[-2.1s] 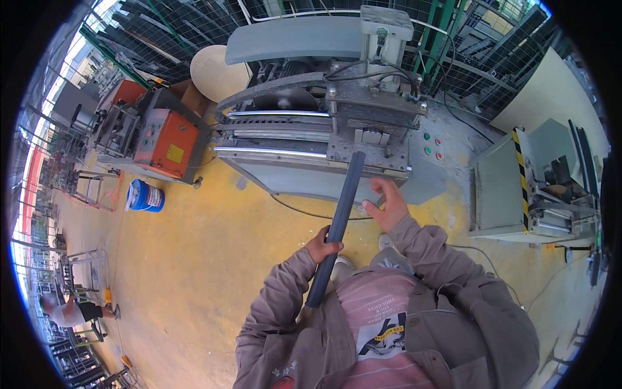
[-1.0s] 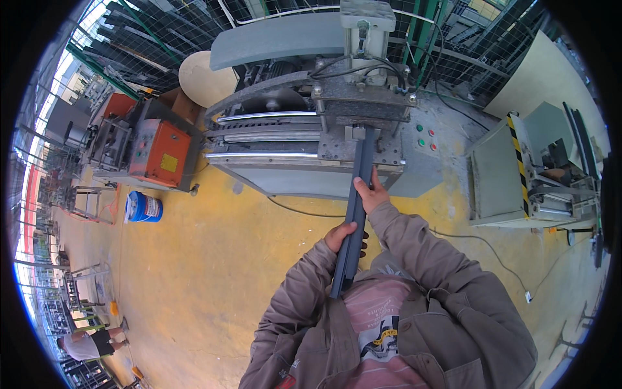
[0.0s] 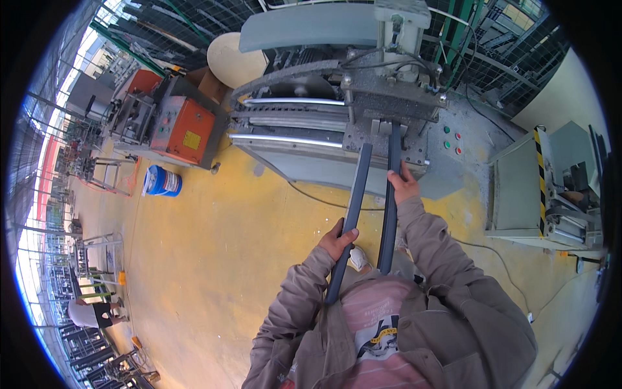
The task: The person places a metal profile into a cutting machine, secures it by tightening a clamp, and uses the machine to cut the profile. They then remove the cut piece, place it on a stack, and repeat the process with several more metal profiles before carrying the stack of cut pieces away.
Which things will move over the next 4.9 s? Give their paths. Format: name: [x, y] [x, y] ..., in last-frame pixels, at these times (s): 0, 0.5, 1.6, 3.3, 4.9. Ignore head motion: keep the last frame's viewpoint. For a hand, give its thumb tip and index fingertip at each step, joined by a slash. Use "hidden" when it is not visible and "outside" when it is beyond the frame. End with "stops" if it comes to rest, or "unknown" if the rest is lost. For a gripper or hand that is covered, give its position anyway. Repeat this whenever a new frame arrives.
dark gray metal profile: [351, 222] [367, 230] [379, 207] [343, 177] [364, 145]
dark gray metal profile: [392, 197] [405, 199] [400, 167] [360, 175] [373, 154]
gray sliding saw carriage with pneumatic clamp: [393, 96] [393, 96] [393, 96] [393, 96] [376, 87]
left hand: [348, 234]/[337, 220] [365, 243]/[350, 230] [374, 208]/[364, 198] [354, 225]/[319, 213] [352, 181]/[351, 186]
right hand: [382, 171]/[391, 160] [401, 175]/[410, 162] [397, 173]/[400, 168] [434, 102]/[431, 89] [405, 115]/[406, 112]

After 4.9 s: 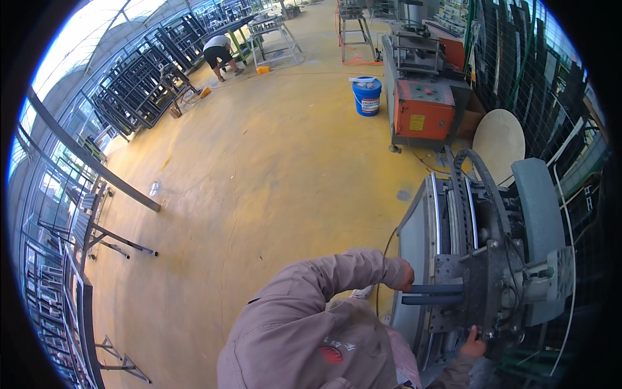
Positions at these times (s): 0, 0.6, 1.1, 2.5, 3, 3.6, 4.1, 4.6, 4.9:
dark gray metal profile: [434, 289] [426, 295] [431, 295] [423, 286] [423, 286] [423, 286] [423, 286] [426, 302] [382, 302]
dark gray metal profile: [432, 301] [432, 301] [429, 306] [419, 287] [412, 304] [410, 312] [408, 315] [420, 331] [374, 316]
gray sliding saw carriage with pneumatic clamp: [491, 289] [492, 290] [495, 291] [477, 271] [479, 283] [479, 289] [480, 283] stops
left hand: [399, 285]/[395, 284] [344, 277]/[334, 275] [383, 302]/[386, 307] [399, 294]/[391, 288] [374, 299]/[371, 301] [368, 306]/[366, 308] [365, 319]/[358, 325] [402, 318]/[406, 310] [321, 303]/[338, 298]
right hand: [467, 321]/[471, 322] [466, 339]/[473, 333] [475, 340]/[481, 336] [465, 312]/[470, 315] [463, 327]/[466, 330] [457, 336]/[464, 337] [475, 336]/[496, 338] [407, 315]/[414, 328] [335, 303]/[356, 316]

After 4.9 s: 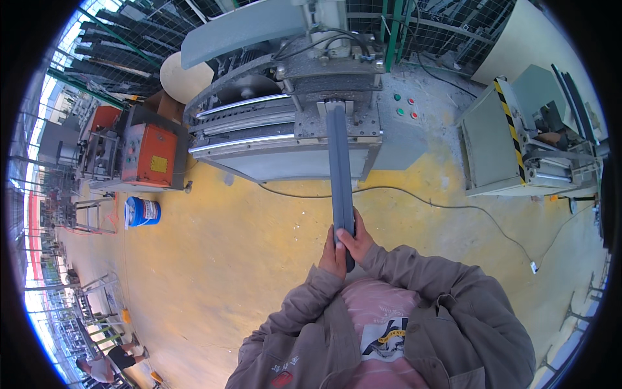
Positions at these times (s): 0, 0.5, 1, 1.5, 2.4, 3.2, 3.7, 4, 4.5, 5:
dark gray metal profile: [337, 185] [450, 226] [513, 240] [537, 163] [554, 98] [580, 112] stops
dark gray metal profile: [345, 185] [403, 186] [457, 218] [497, 164] [548, 100] [577, 114] stops
dark gray metal profile: [565, 97] [565, 97] [565, 97] [565, 97] [514, 98] [523, 124] [462, 239] [316, 281] [311, 237] [312, 199]
dark gray metal profile: [563, 99] [563, 99] [563, 99] [563, 99] [511, 99] [527, 125] [464, 227] [446, 189] [333, 193] [334, 184]
left hand: [334, 239]/[326, 221] [384, 205]/[372, 161] [411, 227]/[427, 176] [444, 178]/[451, 135] [483, 107]/[476, 108] [481, 177]/[478, 148] [380, 247]/[387, 233] [325, 306]/[300, 308] [302, 249]/[288, 238] [311, 204]/[303, 189]
right hand: [333, 224]/[344, 201] [379, 223]/[399, 193] [489, 217]/[497, 217] [486, 208]/[491, 218] [532, 117]/[539, 97] [491, 126]/[473, 109] [450, 175]/[443, 212] [409, 171]/[393, 179] [309, 205]/[309, 208] [320, 185]/[323, 182]

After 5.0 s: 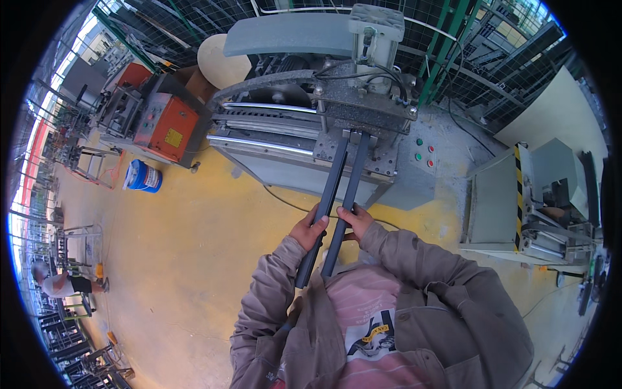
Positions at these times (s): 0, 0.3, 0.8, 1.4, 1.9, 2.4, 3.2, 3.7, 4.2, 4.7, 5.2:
dark gray metal profile: [323, 211] [348, 202] [353, 199] [357, 175] [338, 177] [326, 184] [352, 163] [360, 145] [362, 149] [359, 145] [354, 143]
dark gray metal profile: [347, 204] [371, 186] [371, 181] [366, 176] [350, 181] [339, 189] [363, 166] [371, 147] [373, 152] [371, 148] [366, 146]
gray sliding saw carriage with pneumatic clamp: [364, 102] [364, 102] [364, 102] [364, 102] [364, 102] [364, 102] [375, 105] [382, 88] [386, 92] [382, 87] [377, 80]
left hand: [319, 217]/[316, 202] [344, 203]/[337, 191] [353, 205]/[343, 193] [354, 142]/[338, 145] [321, 228]/[302, 205] [319, 239]/[288, 215] [357, 203]/[323, 179] [369, 176]/[340, 164] [369, 182]/[346, 170] [364, 176]/[342, 167] [356, 169]/[335, 162]
right hand: [333, 203]/[336, 201] [363, 172]/[371, 167] [355, 208]/[369, 198] [366, 195]/[367, 192] [414, 93]/[411, 75] [415, 144]/[413, 132] [396, 129]/[400, 125] [411, 114]/[414, 113] [413, 118]/[415, 116] [410, 115]/[412, 112] [404, 108]/[407, 107]

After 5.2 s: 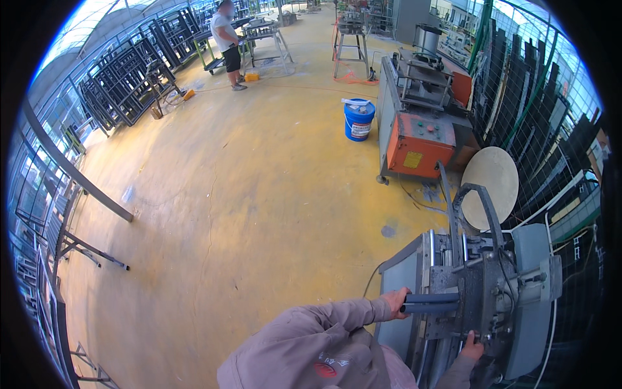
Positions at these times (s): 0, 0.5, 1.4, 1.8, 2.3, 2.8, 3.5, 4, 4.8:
dark gray metal profile: [431, 299] [440, 274] [387, 291] [384, 295] [370, 344] [406, 318] [414, 326] [409, 292] [388, 344]
dark gray metal profile: [431, 308] [438, 283] [384, 301] [381, 304] [368, 351] [409, 323] [413, 334] [398, 295] [388, 348]
gray sliding saw carriage with pneumatic clamp: [483, 297] [489, 285] [479, 382] stops
left hand: [403, 311]/[404, 292] [415, 281]/[412, 264] [359, 301]/[373, 276] [391, 291]/[388, 278] [336, 334]/[346, 324] [396, 331]/[418, 287] [385, 335]/[421, 304] [411, 313]/[411, 267] [355, 354]/[380, 335]
right hand: [465, 331]/[467, 333] [469, 298]/[470, 302] [454, 328]/[466, 328] [407, 310]/[410, 315] [351, 332]/[357, 333] [360, 333]/[394, 324] [437, 348]/[441, 353] [379, 342]/[362, 335] [417, 337]/[408, 332]

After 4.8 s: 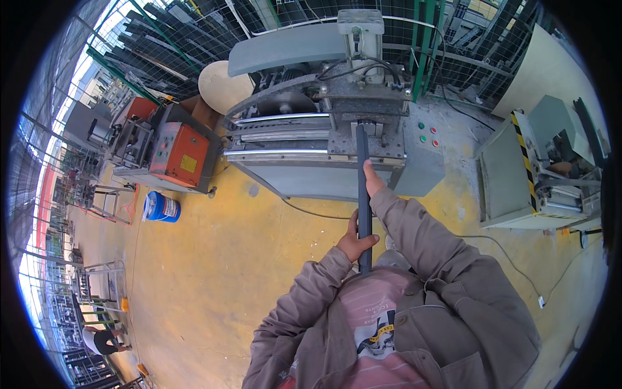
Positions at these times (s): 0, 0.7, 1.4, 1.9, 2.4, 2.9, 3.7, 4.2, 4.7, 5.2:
dark gray metal profile: [363, 196] [357, 196] [357, 192] [370, 187] [368, 202] [344, 192] [346, 185] [334, 166] [347, 146] [358, 153]
dark gray metal profile: [367, 196] [374, 199] [372, 220] [373, 214] [384, 202] [330, 190] [343, 183] [343, 156] stops
gray sliding saw carriage with pneumatic clamp: [364, 97] [364, 97] [364, 97] [364, 97] [364, 97] [364, 97] [346, 113] [335, 99] [349, 77] [362, 82]
left hand: [367, 236]/[350, 207] [350, 229]/[340, 212] [346, 233]/[339, 219] [365, 207]/[355, 197] [345, 207]/[342, 205] [356, 239]/[319, 230] [358, 233]/[324, 224] [324, 208]/[328, 208] [339, 190]/[342, 187] [349, 205]/[351, 198]
right hand: [360, 163]/[355, 171] [370, 159]/[369, 164] [363, 185]/[367, 191] [371, 222]/[380, 219] [376, 198]/[383, 195] [421, 108]/[423, 96] [392, 134]/[393, 127] [375, 116]/[375, 112] [390, 99]/[389, 95] [402, 105]/[401, 102]

